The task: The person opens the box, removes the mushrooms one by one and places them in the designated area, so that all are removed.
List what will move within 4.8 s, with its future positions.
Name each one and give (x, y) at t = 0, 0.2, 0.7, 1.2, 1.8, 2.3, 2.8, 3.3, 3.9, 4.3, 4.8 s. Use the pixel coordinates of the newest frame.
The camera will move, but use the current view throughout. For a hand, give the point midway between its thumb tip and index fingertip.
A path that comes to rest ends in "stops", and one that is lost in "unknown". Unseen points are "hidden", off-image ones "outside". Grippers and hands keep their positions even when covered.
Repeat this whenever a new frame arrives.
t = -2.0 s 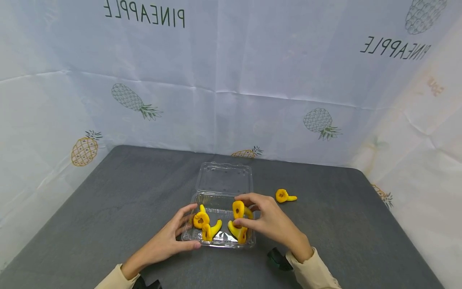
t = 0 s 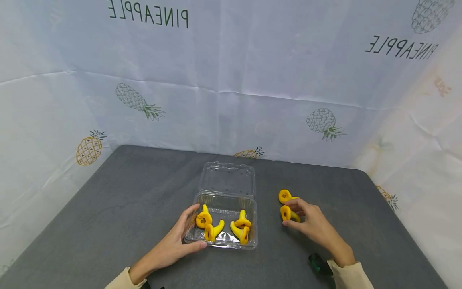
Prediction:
right hand: (285, 216) (286, 216) (289, 215) (289, 213) (290, 212) (292, 210) (289, 210) (281, 213) (268, 220) (258, 221) (247, 223)

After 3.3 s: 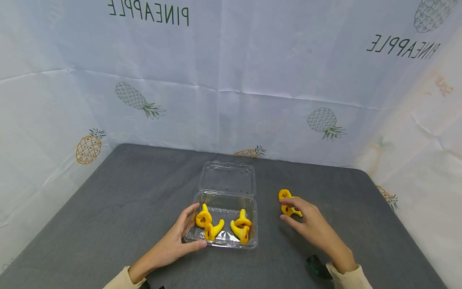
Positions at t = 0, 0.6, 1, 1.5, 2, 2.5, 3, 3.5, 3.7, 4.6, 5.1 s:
yellow toy mushroom: (243, 220) (243, 220) (243, 220) (243, 220) (243, 220) (241, 220) (234, 216) (230, 213) (230, 213) (228, 215) (234, 213)
right hand: (281, 212) (268, 220) (258, 221) (247, 223) (241, 225) (235, 227) (227, 219) (226, 221) (226, 219) (223, 219) (228, 216)

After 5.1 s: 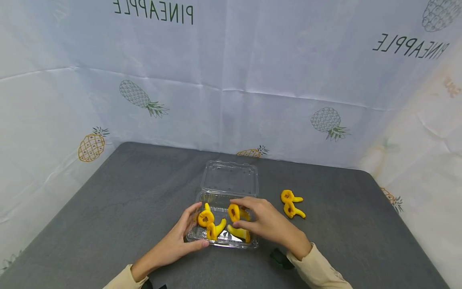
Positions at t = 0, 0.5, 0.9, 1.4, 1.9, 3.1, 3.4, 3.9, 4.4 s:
yellow toy mushroom: (237, 213) (250, 210) (260, 212) (269, 219) (281, 224) (299, 222) stops
right hand: (231, 216) (245, 214) (255, 216) (266, 222) (276, 228) (295, 227) stops

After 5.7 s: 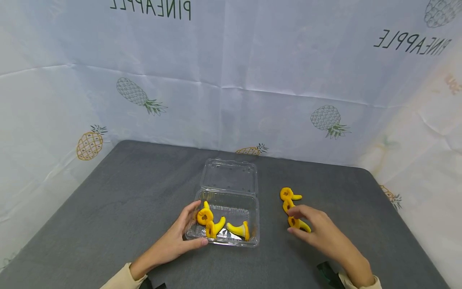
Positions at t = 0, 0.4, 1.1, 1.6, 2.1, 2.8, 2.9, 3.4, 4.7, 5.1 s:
yellow toy mushroom: (240, 230) (240, 230) (240, 230) (240, 230) (240, 230) (235, 230) (237, 231) (236, 228) (231, 228) (231, 223)
right hand: (289, 226) (275, 230) (257, 229) (247, 228) (242, 229) (236, 235) (235, 235) (232, 228) (228, 232) (226, 229)

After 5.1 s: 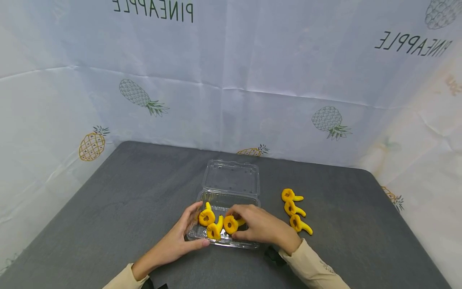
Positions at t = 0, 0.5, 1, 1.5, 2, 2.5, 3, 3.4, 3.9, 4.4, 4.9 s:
yellow toy mushroom: (232, 224) (237, 217) (247, 213) (259, 207) (273, 199) (291, 193) (306, 190) (311, 192) (317, 195) (315, 198) (313, 198)
right hand: (228, 229) (232, 222) (243, 218) (256, 212) (269, 203) (287, 196) (304, 192) (309, 194) (313, 198) stops

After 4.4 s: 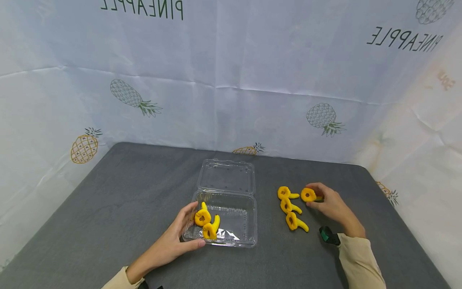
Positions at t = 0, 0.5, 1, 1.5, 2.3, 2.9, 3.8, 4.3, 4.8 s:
right hand: (308, 198) (307, 198) (307, 197) (308, 192) (297, 190) (282, 195) (249, 214) (233, 227) (223, 233)

